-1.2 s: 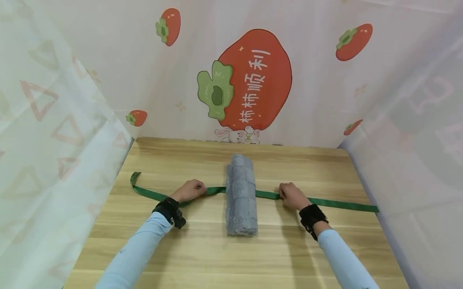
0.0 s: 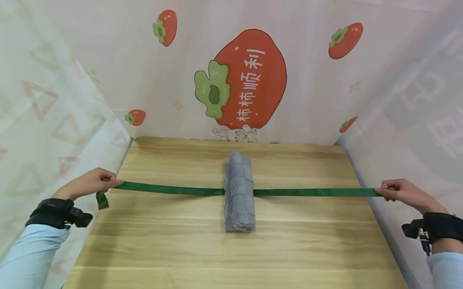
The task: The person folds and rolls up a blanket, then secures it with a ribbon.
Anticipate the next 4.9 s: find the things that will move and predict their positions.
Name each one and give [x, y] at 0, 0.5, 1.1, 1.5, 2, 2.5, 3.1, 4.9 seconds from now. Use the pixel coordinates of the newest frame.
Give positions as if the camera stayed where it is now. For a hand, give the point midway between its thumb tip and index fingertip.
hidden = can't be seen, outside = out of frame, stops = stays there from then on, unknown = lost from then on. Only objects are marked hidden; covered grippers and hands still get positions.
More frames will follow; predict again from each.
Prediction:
green ribbon: [258, 193] [259, 194] [258, 195] [256, 194] [196, 189] [234, 189] [213, 198] [240, 185]
left hand: [109, 186] [89, 179] [86, 158] [94, 140] [95, 136] [107, 132] [164, 126] [177, 210]
right hand: [379, 194] [397, 186] [384, 153] [285, 104] [146, 163] [140, 193] [167, 135] [323, 209]

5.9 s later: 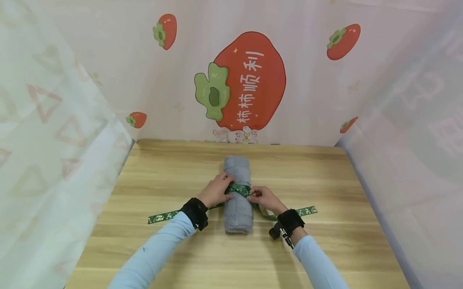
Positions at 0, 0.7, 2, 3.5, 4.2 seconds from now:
left hand: [231, 191] [234, 192] [236, 189] [220, 201] [207, 195]
right hand: [245, 199] [244, 195] [248, 191] [255, 170] [288, 174]

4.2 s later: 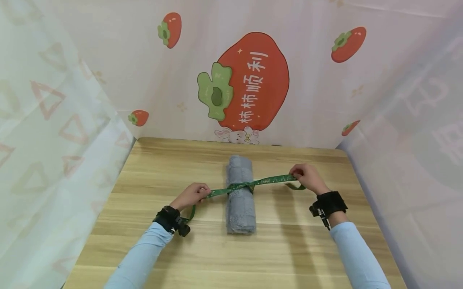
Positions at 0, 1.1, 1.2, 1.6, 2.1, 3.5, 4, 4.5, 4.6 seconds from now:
left hand: [207, 195] [180, 187] [179, 188] [196, 186] [219, 189] [234, 174] stops
right hand: [289, 175] [308, 204] [308, 203] [287, 190] [254, 198] [259, 200] [282, 209] [308, 197] [304, 182]

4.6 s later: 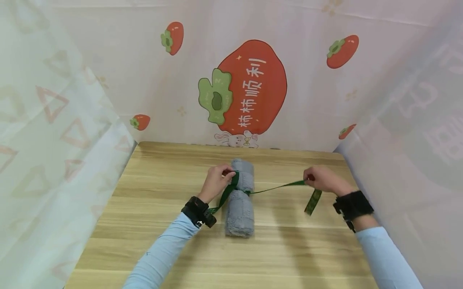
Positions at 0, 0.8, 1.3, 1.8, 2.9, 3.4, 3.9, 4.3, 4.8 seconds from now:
left hand: [232, 174] [235, 177] [235, 173] [233, 171] [211, 196] [252, 225] [231, 182] [241, 174] [238, 172]
right hand: [301, 183] [216, 144] [225, 163] [230, 172] [237, 173] [235, 172] [233, 174] [238, 173] [247, 203]

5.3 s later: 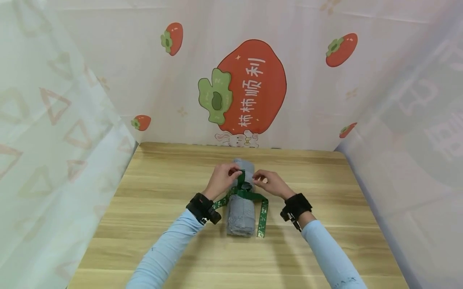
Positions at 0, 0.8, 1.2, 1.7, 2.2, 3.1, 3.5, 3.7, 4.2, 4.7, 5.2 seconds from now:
left hand: [238, 172] [238, 173] [237, 173] [236, 174] [236, 175] [233, 176] [231, 178] [230, 178] [223, 178] [209, 185] [205, 187]
right hand: [249, 184] [245, 185] [244, 186] [242, 189] [240, 191] [242, 177] [243, 179] [244, 182] [248, 181] [261, 191] [265, 194]

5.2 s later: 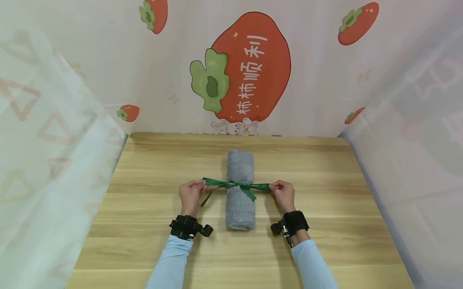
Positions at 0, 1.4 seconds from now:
left hand: [202, 183] [229, 233]
right hand: [266, 188] [253, 215]

